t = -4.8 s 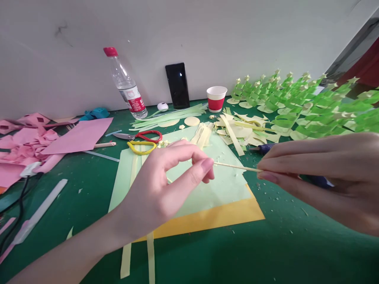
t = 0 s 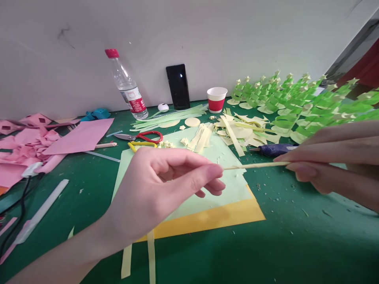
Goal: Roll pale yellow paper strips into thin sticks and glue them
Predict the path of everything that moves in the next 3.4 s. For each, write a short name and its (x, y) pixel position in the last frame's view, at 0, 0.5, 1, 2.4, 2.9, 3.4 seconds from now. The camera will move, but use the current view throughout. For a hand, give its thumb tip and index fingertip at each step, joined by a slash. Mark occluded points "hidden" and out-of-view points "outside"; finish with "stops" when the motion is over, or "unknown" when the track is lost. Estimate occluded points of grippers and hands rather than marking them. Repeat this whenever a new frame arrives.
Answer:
pale yellow rolled paper stick: (252, 166) (251, 161) (244, 161) (242, 184) (252, 159) (236, 192)
left hand: (216, 171)/(230, 186) (214, 164)/(219, 179) (221, 171)/(209, 179) (229, 190)/(232, 192) (218, 171)/(203, 192) (238, 195)/(246, 222)

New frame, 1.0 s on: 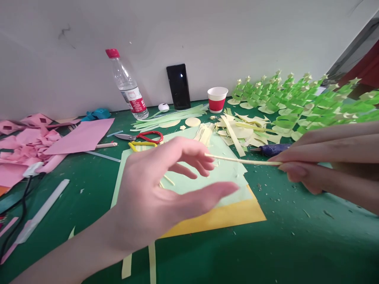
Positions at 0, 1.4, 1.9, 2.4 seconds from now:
pale yellow rolled paper stick: (246, 162) (243, 184) (253, 159) (237, 192)
left hand: (222, 172)/(210, 179) (230, 191)/(233, 193) (219, 171)/(203, 192) (239, 195)/(247, 223)
right hand: (297, 177)/(273, 176) (271, 182)/(260, 197) (338, 175)/(298, 160) (255, 184)/(248, 206)

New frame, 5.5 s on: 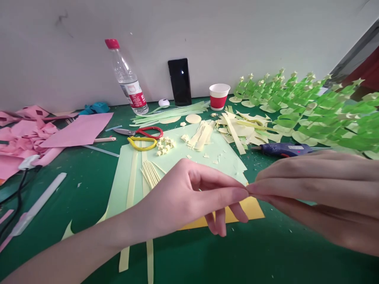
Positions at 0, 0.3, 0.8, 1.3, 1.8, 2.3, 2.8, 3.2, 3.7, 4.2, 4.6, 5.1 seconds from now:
pale yellow rolled paper stick: (244, 189) (231, 191) (226, 195) (226, 193) (229, 189) (231, 189) (231, 195) (227, 189) (226, 184) hidden hidden hidden
dark blue hot glue gun: (288, 150) (288, 150) (288, 150) (288, 150) (288, 150) (288, 150) (288, 150) (297, 155) (314, 144) (301, 156) (303, 156) hidden
left hand: (252, 199)/(274, 214) (244, 201)/(264, 209) (243, 201)/(267, 211) (241, 199)/(257, 213) (242, 201)/(261, 204) (243, 197)/(261, 200) (246, 204)/(254, 213) (237, 192)/(240, 200) (234, 187)/(239, 194) (254, 130)/(256, 133) (276, 143)/(273, 139) (273, 139)/(271, 134)
right hand: (257, 188)/(246, 193) (259, 195)/(249, 203) (253, 193)/(251, 208) (237, 187)/(249, 208) (233, 191)/(241, 202) (231, 194)/(247, 207) (265, 142)/(296, 163) (296, 166)/(317, 170) (315, 161)/(322, 160) (305, 168)/(306, 166) (307, 169)/(305, 165) unknown

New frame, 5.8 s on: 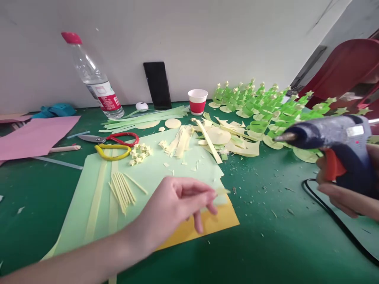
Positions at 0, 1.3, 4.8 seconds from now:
pale yellow rolled paper stick: (208, 196) (186, 215) (187, 217)
left hand: (218, 193)/(221, 209) (200, 217)/(205, 221) (201, 220)/(206, 223)

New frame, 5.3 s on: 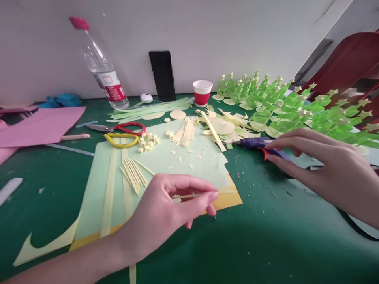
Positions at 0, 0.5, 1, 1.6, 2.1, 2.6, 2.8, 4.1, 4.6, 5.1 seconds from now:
pale yellow rolled paper stick: (200, 195) (213, 181) (207, 180) (209, 186) (209, 185) (211, 187) (213, 188) (216, 160) (222, 171) (217, 147)
dark blue hot glue gun: (264, 146) (266, 142) (272, 135) stops
right hand: (266, 152)/(267, 152) (237, 169)/(235, 183) (231, 192)/(233, 200) (231, 210)/(230, 212) (227, 200)/(240, 205) (224, 199)/(235, 208) (223, 198)/(229, 212) (238, 166)/(229, 176) (291, 229)/(248, 195) unknown

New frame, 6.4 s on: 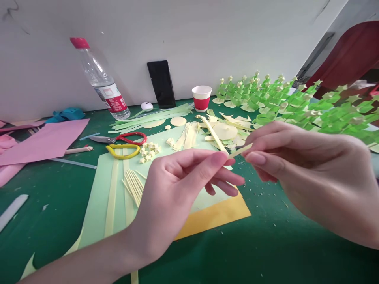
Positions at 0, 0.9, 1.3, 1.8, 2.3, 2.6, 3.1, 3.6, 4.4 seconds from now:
pale yellow rolled paper stick: (225, 159) (223, 161) (228, 173) (223, 172) (234, 175) (231, 170) (219, 167) (217, 168) (201, 146)
left hand: (230, 151)/(241, 166) (231, 153)/(241, 170) (239, 163)/(257, 185) (235, 163)/(245, 192) (244, 176)/(245, 201) (236, 170)/(235, 192) (225, 169)/(228, 170) (216, 169)/(219, 185) (212, 143)/(222, 151)
right hand: (239, 156)/(249, 167) (234, 162)/(228, 156) (237, 165)/(243, 180) (246, 129)/(267, 151) (250, 171)/(240, 185) (257, 158)/(250, 184) (237, 165)/(234, 181) (236, 168)/(234, 184) (232, 155)/(230, 169)

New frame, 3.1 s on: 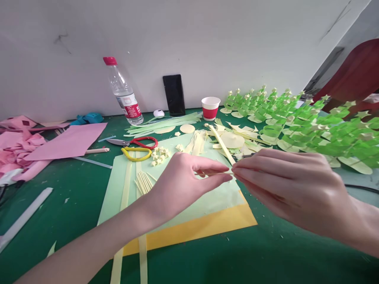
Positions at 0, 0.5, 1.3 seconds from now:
pale yellow rolled paper stick: (228, 172) (227, 173) (212, 153)
left hand: (234, 174)/(237, 176) (226, 174)/(228, 188) (223, 151)/(232, 158)
right hand: (246, 171)/(242, 186) (245, 174)/(242, 189) (240, 162)/(238, 175)

